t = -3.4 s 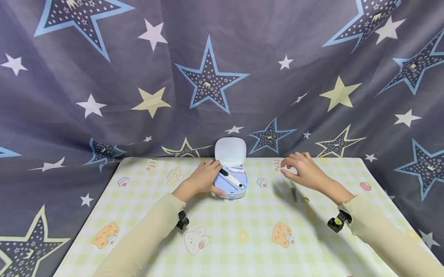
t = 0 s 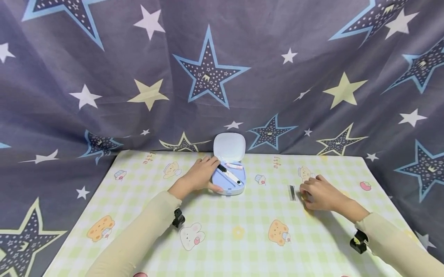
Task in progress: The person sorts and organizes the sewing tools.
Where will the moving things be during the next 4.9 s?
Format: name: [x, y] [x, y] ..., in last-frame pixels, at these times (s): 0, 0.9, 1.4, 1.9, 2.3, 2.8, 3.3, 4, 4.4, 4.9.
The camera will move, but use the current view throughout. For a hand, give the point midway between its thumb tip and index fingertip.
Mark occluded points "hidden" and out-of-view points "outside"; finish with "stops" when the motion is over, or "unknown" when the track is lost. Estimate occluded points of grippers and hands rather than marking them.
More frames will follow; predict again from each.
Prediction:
small gold thimble: [305, 197] [268, 173] [249, 168] hidden hidden hidden hidden hidden [239, 171] [239, 171]
right hand: [298, 198] [262, 174] [243, 169] [235, 170] [235, 171] [233, 172] [233, 172] [234, 172] [241, 161] [264, 159]

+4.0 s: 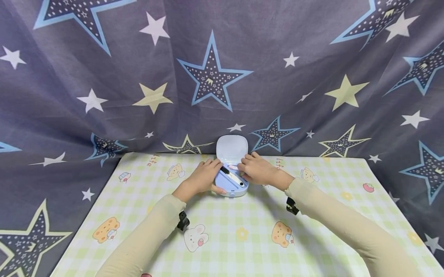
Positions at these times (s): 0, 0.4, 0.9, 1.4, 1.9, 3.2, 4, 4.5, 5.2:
small silver needle pack: [295, 195] [295, 195] [295, 195] [295, 195] [295, 195] [293, 191] [291, 190] [288, 191] [287, 191]
right hand: [237, 173] [243, 163] [267, 161] [286, 173] [289, 185] [287, 194] [286, 193] stops

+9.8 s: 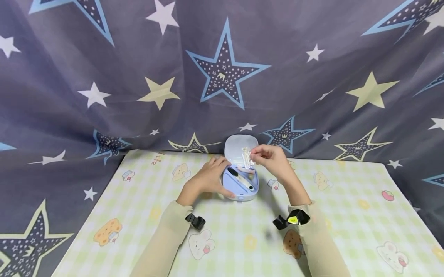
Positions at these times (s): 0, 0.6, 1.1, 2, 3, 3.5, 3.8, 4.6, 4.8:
small silver needle pack: [246, 158] [241, 168] [236, 178] [233, 184] stops
right hand: [245, 156] [239, 166] [234, 173] [230, 179] [230, 181] [231, 181] [231, 181] [234, 183] [235, 184]

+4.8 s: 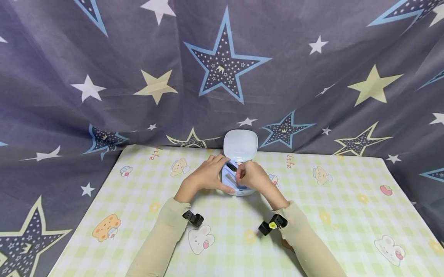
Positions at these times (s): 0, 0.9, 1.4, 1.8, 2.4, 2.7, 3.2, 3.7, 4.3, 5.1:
left hand: [226, 174] [226, 174] [226, 174] [227, 174] [223, 150] [212, 133] [206, 141] [216, 143] [218, 143] [221, 146]
right hand: [234, 180] [228, 180] [228, 182] [228, 182] [241, 152] [260, 130] [258, 139] [250, 144] stops

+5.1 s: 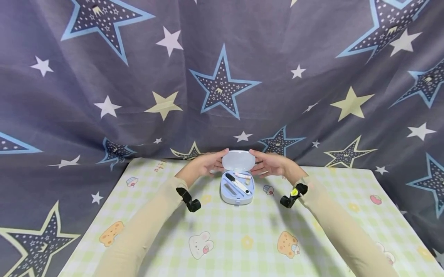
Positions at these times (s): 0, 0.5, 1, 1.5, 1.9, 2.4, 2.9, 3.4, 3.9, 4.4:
translucent sewing case lid: [239, 160] [238, 165] [238, 169] [237, 179] [238, 181] stops
left hand: [220, 157] [223, 161] [227, 170] [226, 178] [226, 181] stops
right hand: [248, 156] [244, 164] [242, 169] [241, 179] [241, 182] stops

